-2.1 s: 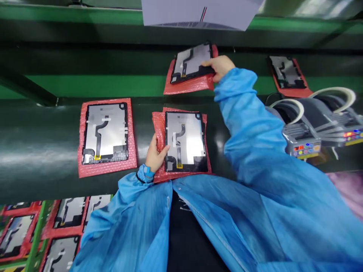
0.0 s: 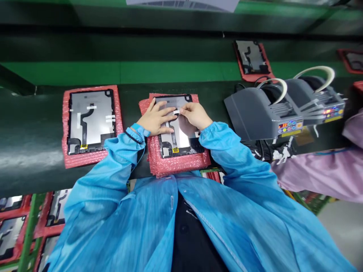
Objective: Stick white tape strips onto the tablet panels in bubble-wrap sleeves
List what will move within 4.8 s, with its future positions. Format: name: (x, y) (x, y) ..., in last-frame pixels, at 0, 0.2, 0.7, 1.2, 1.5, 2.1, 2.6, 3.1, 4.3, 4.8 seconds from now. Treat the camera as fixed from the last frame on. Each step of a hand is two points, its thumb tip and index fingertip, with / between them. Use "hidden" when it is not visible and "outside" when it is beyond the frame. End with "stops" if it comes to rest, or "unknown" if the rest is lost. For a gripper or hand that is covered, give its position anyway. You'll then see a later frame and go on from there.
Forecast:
white tape strip: hidden hidden hidden (275, 138) (288, 139) (296, 139) (241, 110) (217, 105) (208, 111) (200, 117)
white tape strip: hidden hidden hidden hidden hidden (279, 138) (222, 126) (204, 119) (201, 124) (201, 124)
left hand: (173, 132)/(177, 118) (174, 132)/(177, 118) (174, 131)/(177, 118) (173, 126)/(175, 112) (171, 122)/(175, 113) (181, 116)/(176, 109) (214, 126)/(207, 123) (196, 119)/(192, 123) (189, 121)/(186, 120) (194, 114)/(191, 118)
right hand: (178, 111)/(180, 114) (178, 111)/(178, 115) (177, 114)/(187, 108) (283, 135)/(270, 144) (289, 136)/(284, 143) (283, 135)/(292, 142) (221, 125)/(234, 115) (203, 119)/(213, 109) (198, 122)/(207, 115) (206, 118)/(201, 120)

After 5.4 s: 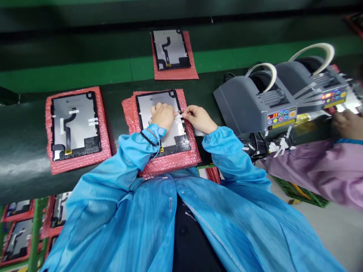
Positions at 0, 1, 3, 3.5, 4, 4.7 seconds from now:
tablet panel in red bubble-wrap sleeve: (163, 125) (163, 125) (84, 130) (73, 128) stops
tablet panel in red bubble-wrap sleeve: (171, 51) (171, 51) (125, 59) (113, 45) (155, 118) (161, 127)
white tape strip: (179, 116) (92, 120) stops
left hand: (177, 113)/(172, 118) (174, 117)/(170, 114) (49, 125)/(52, 121) (64, 101)/(62, 95) (136, 108)/(137, 111) (143, 119)/(138, 108)
right hand: (182, 116)/(184, 118) (181, 114)/(187, 118) (133, 64)/(135, 61) (116, 41)/(120, 42) (172, 128)/(181, 120) (272, 128)/(263, 137)

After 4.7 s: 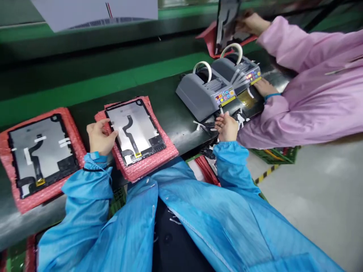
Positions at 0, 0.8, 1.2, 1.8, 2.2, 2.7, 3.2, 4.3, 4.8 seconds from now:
white tape strip: (221, 110) (127, 121) (129, 122) (130, 120) stops
white tape strip: hidden hidden hidden hidden (221, 110) (232, 107) (189, 106) (158, 111) (157, 113)
white tape strip: hidden hidden hidden hidden hidden (222, 110) (179, 121) (154, 126) (152, 127)
left hand: (118, 129)/(111, 120) (134, 135)/(135, 126) (134, 135)/(135, 126) (131, 135)/(133, 123) (130, 130)/(132, 123) (140, 120)/(138, 117) (164, 123)/(161, 119) (149, 126)/(148, 131) (149, 128)/(147, 131)
right hand: (223, 109)/(221, 118) (133, 119)/(135, 122) (136, 119)/(136, 122) (171, 108)/(177, 117) (225, 103)/(224, 114) (226, 106)/(232, 110) (182, 119)/(194, 111) (153, 125)/(158, 114) (153, 128)/(159, 115)

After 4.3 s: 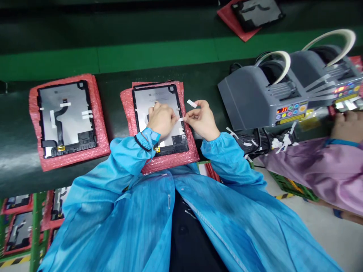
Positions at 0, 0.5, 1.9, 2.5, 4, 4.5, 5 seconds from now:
tablet panel in red bubble-wrap sleeve: (161, 121) (161, 121) (161, 121) (159, 121) (63, 123) stops
tablet panel with black frame: (257, 12) (257, 12) (257, 12) (257, 12) (257, 12) outside outside
red bubble-wrap sleeve: (243, 18) (243, 18) (243, 18) (243, 18) (243, 18) outside outside
white tape strip: (192, 104) (189, 105) (177, 116) (84, 113) stops
white tape strip: (181, 119) (179, 120) (84, 117) stops
left hand: (176, 118)/(173, 123) (175, 120)/(172, 123) (172, 115)/(169, 118) (133, 112)/(132, 116) (59, 123)/(48, 114) (143, 137)/(149, 120) (142, 129)/(136, 110)
right hand: (180, 118)/(191, 106) (179, 121)/(190, 108) (178, 115)/(184, 115) (177, 110)/(184, 113) unknown

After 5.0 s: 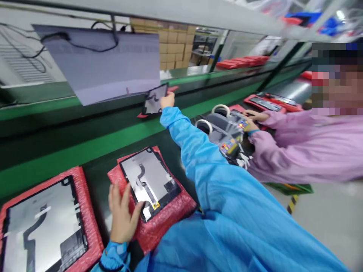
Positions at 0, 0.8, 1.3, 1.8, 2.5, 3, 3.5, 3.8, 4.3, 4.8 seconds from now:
tablet panel with black frame: (155, 100) (166, 219) (169, 174) (169, 173) (153, 187) stops
red bubble-wrap sleeve: (157, 104) (151, 205) (148, 190) (152, 190) stops
white tape strip: hidden hidden hidden hidden hidden hidden (231, 154) (233, 157) (149, 172) (148, 173)
white tape strip: hidden hidden hidden hidden (233, 164) (249, 138) (247, 148) (246, 154) hidden hidden
left hand: (138, 198)/(131, 183) (149, 196)/(141, 183) (143, 183)/(140, 173) (134, 186)/(129, 182) (125, 190)/(125, 191) (122, 181)/(110, 179) (124, 184)/(120, 174) (123, 180)/(116, 174) (150, 191)/(150, 177) (151, 193)/(151, 178)
right hand: (165, 95)/(166, 87) (167, 145)/(178, 146) (177, 162)/(181, 163) (180, 163)/(184, 163) (234, 161)/(235, 168) (242, 153)/(238, 137) (236, 154)/(232, 160) (235, 153)/(237, 161) (151, 167)/(155, 171) (150, 169)/(151, 171)

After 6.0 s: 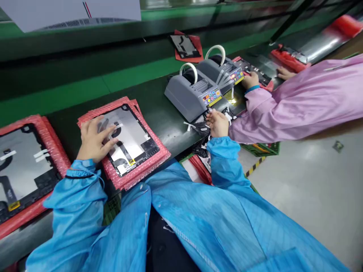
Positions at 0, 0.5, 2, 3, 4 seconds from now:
white tape strip: (227, 116) (221, 106) (142, 112) (141, 120) (139, 128)
white tape strip: (210, 110) (211, 110) (139, 129) (136, 131) (136, 131)
left hand: (115, 137)/(115, 129) (126, 130)/(123, 123) (138, 130)/(137, 135) (133, 123)/(133, 125) (137, 126)/(135, 132)
right hand: (212, 105)/(211, 114) (218, 107)/(221, 111) (138, 128)/(147, 115) (144, 118)/(149, 122) (142, 126)/(145, 127)

